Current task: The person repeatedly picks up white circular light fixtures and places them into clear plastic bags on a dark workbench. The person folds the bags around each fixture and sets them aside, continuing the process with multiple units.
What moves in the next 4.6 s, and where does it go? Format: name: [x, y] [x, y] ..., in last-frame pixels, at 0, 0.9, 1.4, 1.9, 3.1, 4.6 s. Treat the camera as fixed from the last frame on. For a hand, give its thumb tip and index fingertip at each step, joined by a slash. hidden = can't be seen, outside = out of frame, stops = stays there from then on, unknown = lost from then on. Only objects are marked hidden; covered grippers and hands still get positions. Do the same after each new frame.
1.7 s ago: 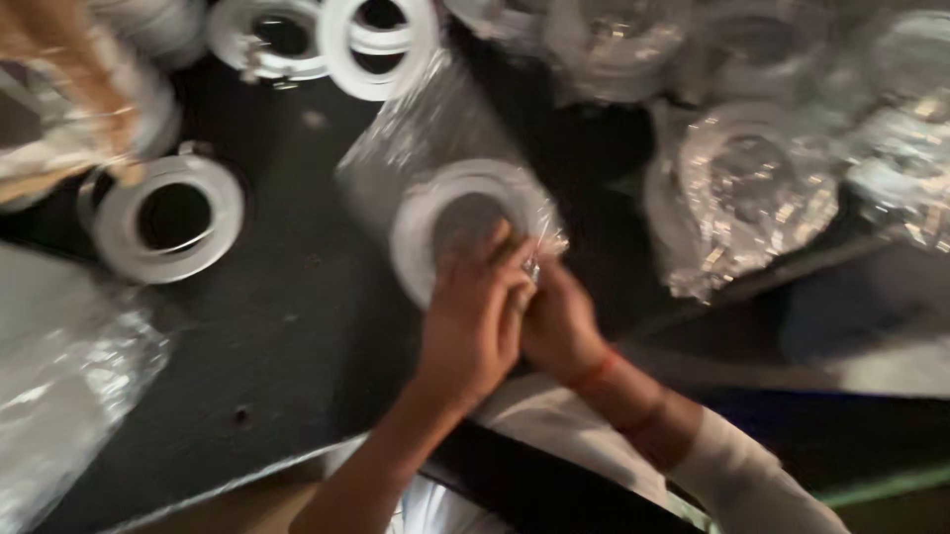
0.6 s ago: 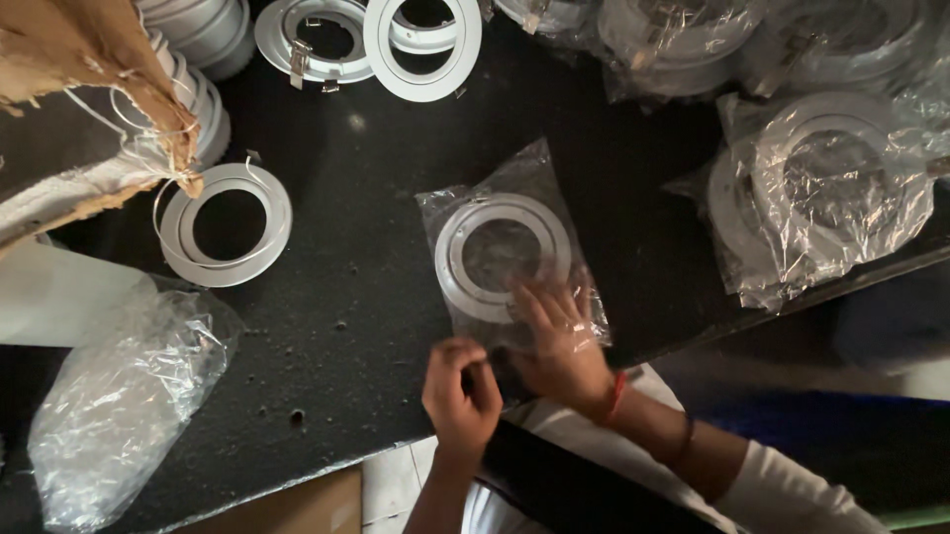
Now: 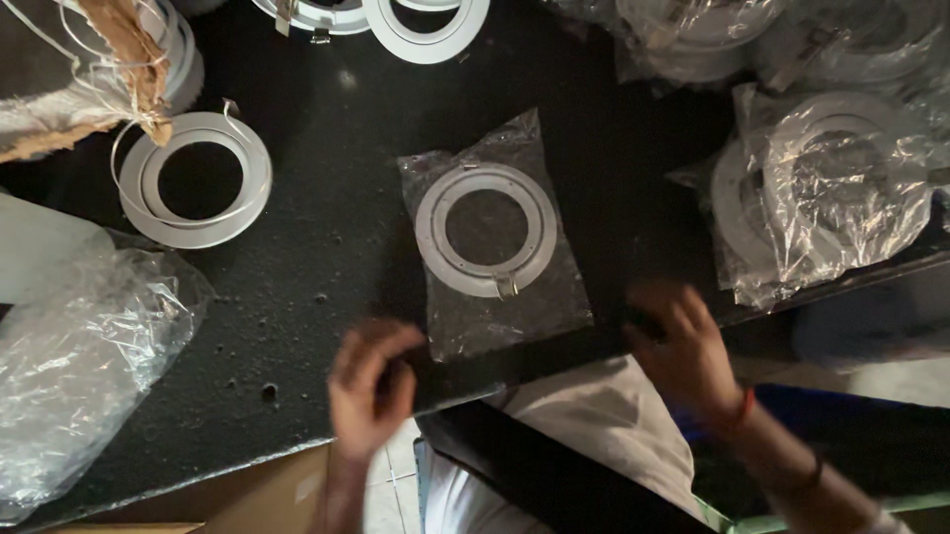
white ring light fixture: [485, 228] [543, 285] [544, 259] [522, 275] [850, 168] hidden
clear plastic bag: [490, 240] [544, 295] [538, 263] [522, 279] [847, 173] hidden
left hand: [413, 358]/[414, 323] [522, 292]/[535, 244] [510, 310]/[558, 267] [487, 282]/[468, 241] [442, 270]/[437, 256] [227, 327]/[207, 312]
right hand: [618, 332]/[620, 306] [609, 295]/[578, 287] [536, 262]/[550, 200] [532, 293]/[509, 274] [815, 286]/[826, 267] [643, 312]/[605, 297]

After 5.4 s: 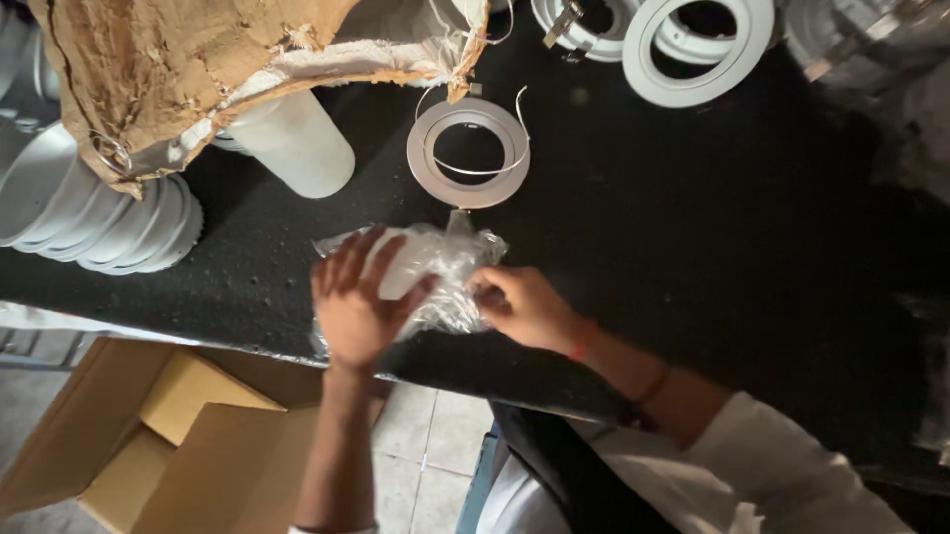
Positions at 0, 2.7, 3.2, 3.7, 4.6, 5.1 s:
bundle of clear plastic bags: [416, 282] [324, 267] stops
clear plastic bag: hidden hidden hidden [911, 4] [662, 178] [676, 171]
left hand: [440, 272]/[398, 234] outside outside/[914, 504] outside outside unknown
right hand: [468, 306]/[466, 286] outside unknown

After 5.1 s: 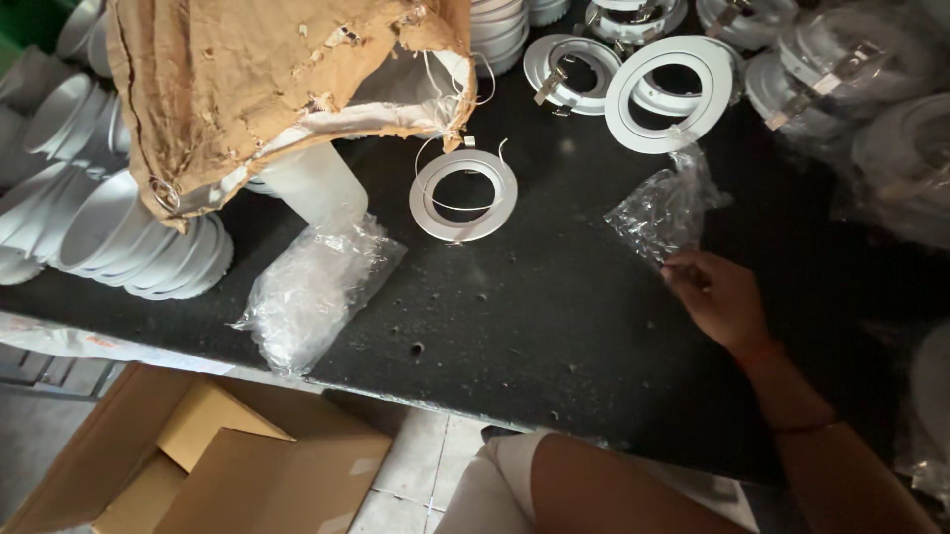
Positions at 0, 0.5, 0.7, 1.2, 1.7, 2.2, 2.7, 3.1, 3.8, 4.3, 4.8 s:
clear plastic bag: [665, 211] [664, 209] [687, 203] [609, 259] [585, 251] [643, 287] [603, 289] [603, 321] [579, 274] [571, 289] [571, 279]
right hand: [667, 275]/[667, 262] [664, 281]/[666, 267] [674, 282]/[667, 263] [644, 306]/[641, 280] [642, 332]/[651, 322] [588, 293]/[627, 228] [553, 293]/[566, 234] [573, 323]/[578, 285] [583, 416]/[588, 359] [637, 203]/[643, 181] [633, 160]/[641, 132]

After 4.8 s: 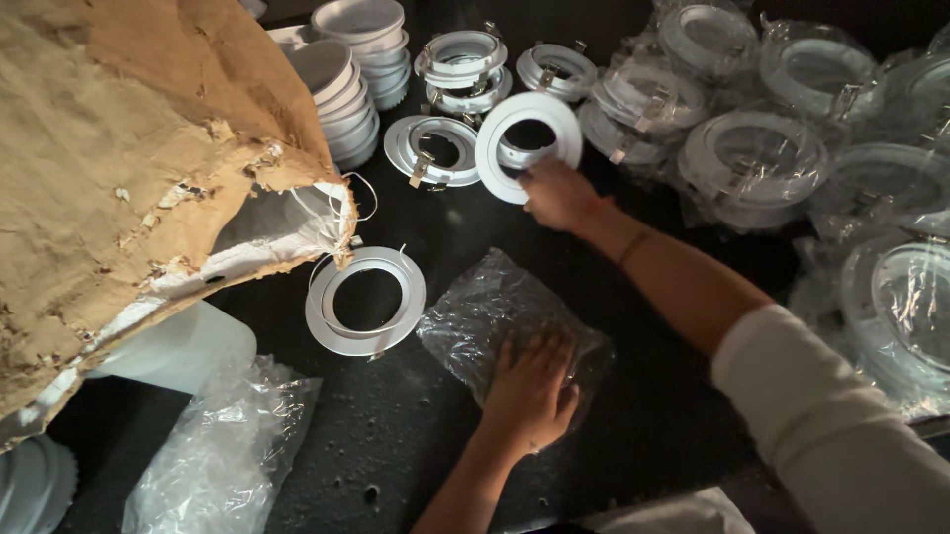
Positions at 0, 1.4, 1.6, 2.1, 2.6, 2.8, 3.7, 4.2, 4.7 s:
clear plastic bag: [508, 338] [515, 338] [518, 341] [556, 305] [609, 314] [576, 318] [553, 323] stops
white ring light fixture: [528, 147] [718, 451] [716, 411] [659, 374] [601, 330] [567, 330] [548, 317] stops
left hand: [571, 385]/[568, 341] [570, 342]/[571, 331] [576, 335]/[575, 332] [633, 360]/[629, 346] [700, 422]/[703, 402] [654, 420]/[638, 384] [521, 415]/[512, 414] [515, 418]/[515, 413] [521, 440]/[529, 416]
right hand: [520, 208]/[518, 181] [788, 511]/[755, 474] [793, 426]/[754, 408] [715, 395]/[689, 378] [646, 382]/[627, 356] [615, 370]/[599, 350] [541, 373]/[541, 348] [557, 384]/[553, 348] [643, 466]/[643, 415]

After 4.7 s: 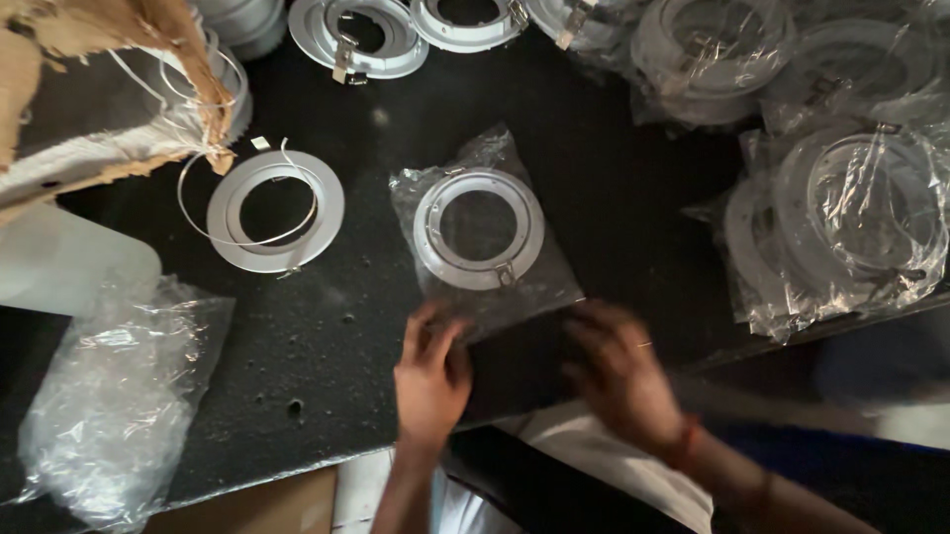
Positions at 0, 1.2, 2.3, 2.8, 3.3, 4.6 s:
bundle of clear plastic bags: [119, 400] [119, 400] [119, 400] [119, 400] [119, 400] [230, 368]
clear plastic bag: [482, 234] [527, 296] [504, 290] [503, 281] [549, 192] [627, 189]
white ring light fixture: [478, 227] [527, 288] [508, 282] [505, 278] [549, 187] [625, 183]
left hand: [454, 347]/[460, 323] [532, 306]/[531, 258] [501, 309]/[501, 287] [459, 330]/[461, 294] [493, 173]/[487, 168] [223, 373]/[189, 346]
right hand: [571, 365]/[573, 318] [585, 296]/[583, 271] [525, 295]/[502, 277] [517, 310]/[512, 306] [572, 304]/[578, 276] [502, 294]/[477, 282]

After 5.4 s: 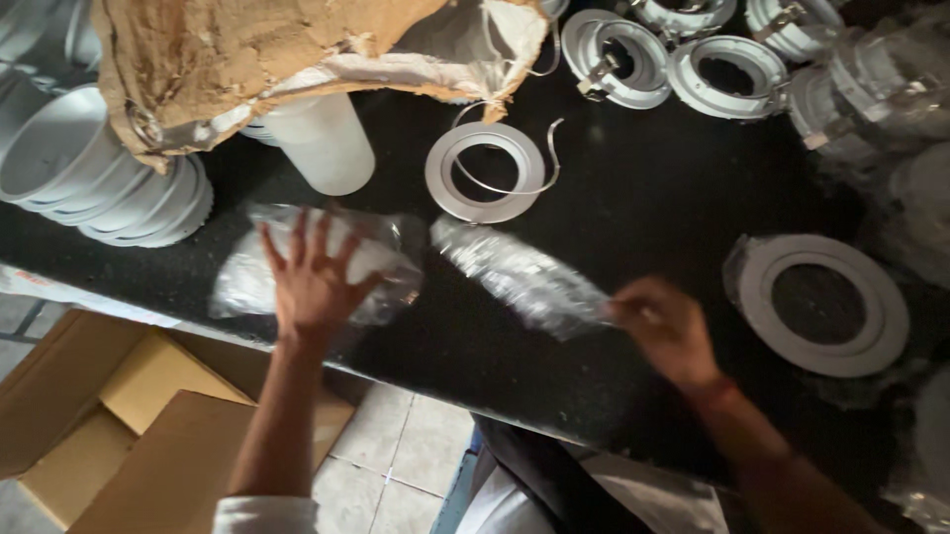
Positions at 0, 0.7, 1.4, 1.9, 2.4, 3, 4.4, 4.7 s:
clear plastic bag: [522, 277] [598, 322] [640, 333] [618, 339] [606, 346] [601, 303] [605, 341] [540, 294]
left hand: [395, 276]/[366, 227] [587, 326]/[591, 301] [582, 343]/[588, 320] [599, 350]/[584, 299] [651, 436]/[657, 425] [570, 267]/[548, 216] [629, 400]/[640, 343] [628, 362]/[626, 330]
right hand: [612, 313]/[611, 305] [636, 344]/[641, 315] [647, 381]/[684, 358] [617, 402]/[627, 367] [562, 327]/[595, 262] [535, 272]/[565, 220] [549, 281]/[539, 261] [442, 240]/[468, 213]

